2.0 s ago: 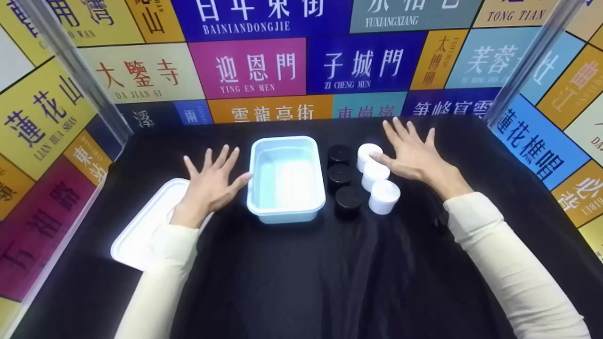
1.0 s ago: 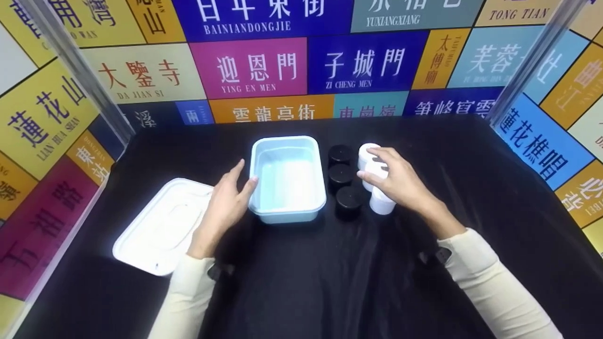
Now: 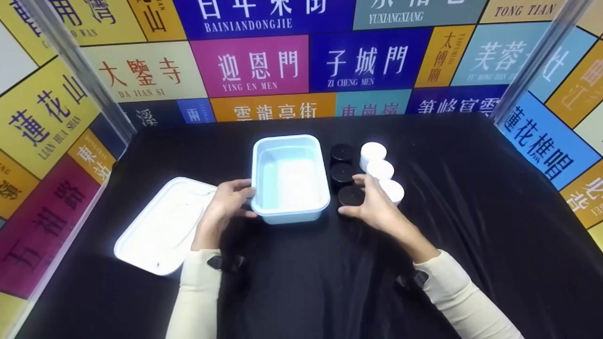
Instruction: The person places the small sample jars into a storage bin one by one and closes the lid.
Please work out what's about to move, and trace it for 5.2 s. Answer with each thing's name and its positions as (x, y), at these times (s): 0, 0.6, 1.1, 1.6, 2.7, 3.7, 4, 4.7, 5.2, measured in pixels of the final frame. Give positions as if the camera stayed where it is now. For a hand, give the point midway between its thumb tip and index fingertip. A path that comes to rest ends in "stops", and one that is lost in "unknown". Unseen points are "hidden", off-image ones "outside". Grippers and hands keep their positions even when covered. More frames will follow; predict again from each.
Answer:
small black jar: (351, 199) (349, 198) (347, 179) (338, 159) (295, 147) (273, 154) (273, 159) (273, 165) (272, 166)
right hand: (354, 188) (353, 191) (352, 172) (336, 151) (298, 140) (281, 147) (281, 152) (281, 158) (281, 158)

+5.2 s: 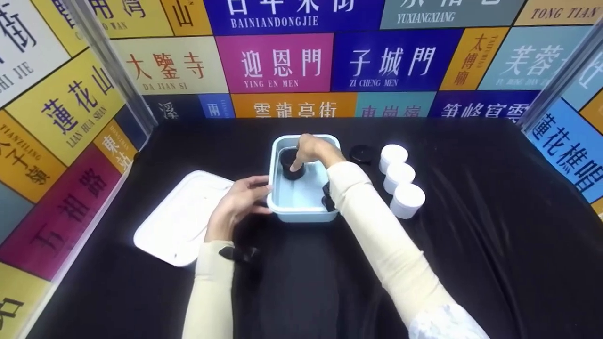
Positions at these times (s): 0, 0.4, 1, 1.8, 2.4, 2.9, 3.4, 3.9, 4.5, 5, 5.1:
small black jar: (361, 182) (361, 182) (361, 182) (361, 182) (361, 182) (363, 179) (360, 178) (361, 171) stops
right hand: (301, 156) (297, 144) (320, 134) (356, 150) (365, 162) (365, 168) (364, 170) (363, 164) stops

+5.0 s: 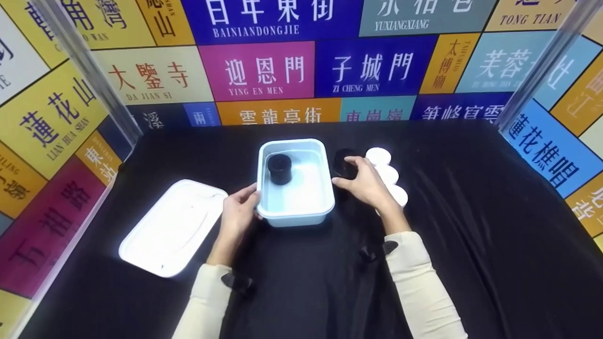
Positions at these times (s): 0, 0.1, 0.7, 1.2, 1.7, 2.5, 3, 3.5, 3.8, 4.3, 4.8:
small black jar: (344, 171) (344, 171) (348, 164) (325, 163) (308, 166) (288, 175) (280, 185) stops
right hand: (347, 164) (347, 164) (349, 155) (328, 152) (311, 157) (291, 168) (287, 177) (287, 180) (291, 174) (327, 149) (346, 143)

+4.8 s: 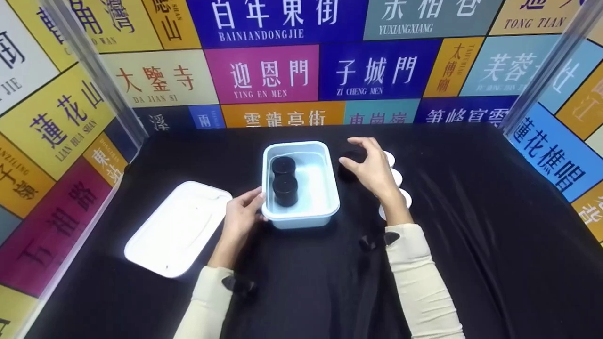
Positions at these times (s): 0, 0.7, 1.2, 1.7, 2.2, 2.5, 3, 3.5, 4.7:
small black jar: (350, 164) (350, 164) (347, 165) (348, 159) (348, 151) (346, 150) (329, 158) (306, 174) (283, 200)
right hand: (350, 145) (356, 152) (354, 156) (353, 151) (352, 142) (350, 141) (335, 151) (309, 169) (290, 196)

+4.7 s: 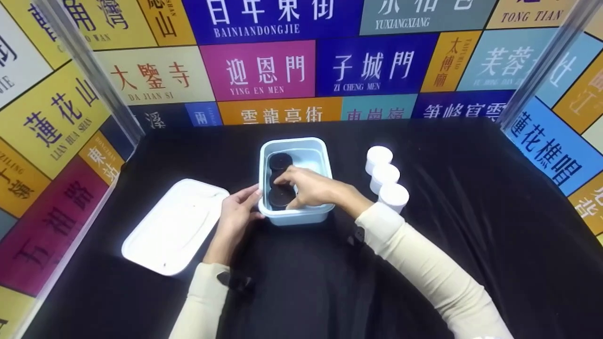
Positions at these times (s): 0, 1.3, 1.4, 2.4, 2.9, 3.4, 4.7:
small white jar: (393, 199) (393, 199) (393, 199) (393, 199) (391, 199) (391, 200) (366, 176)
right hand: (288, 193) (307, 176) (311, 174) (391, 176) (399, 187) (399, 192) (374, 169)

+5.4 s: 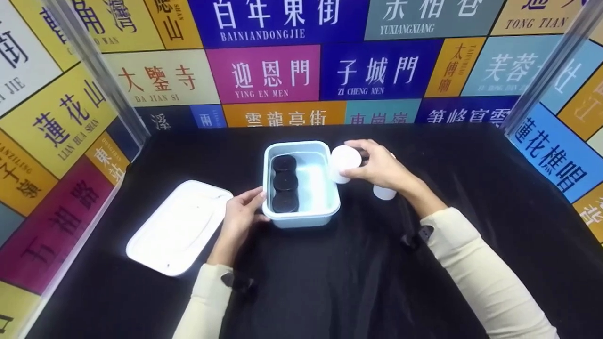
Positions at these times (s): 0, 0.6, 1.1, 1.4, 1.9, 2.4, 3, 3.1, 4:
small white jar: (344, 164) (325, 155) (316, 155) (313, 156) (305, 159) (305, 165) (307, 167) stops
right hand: (348, 155) (328, 147) (320, 148) (319, 149) (311, 152) (313, 160) (314, 158) (314, 155) (340, 146)

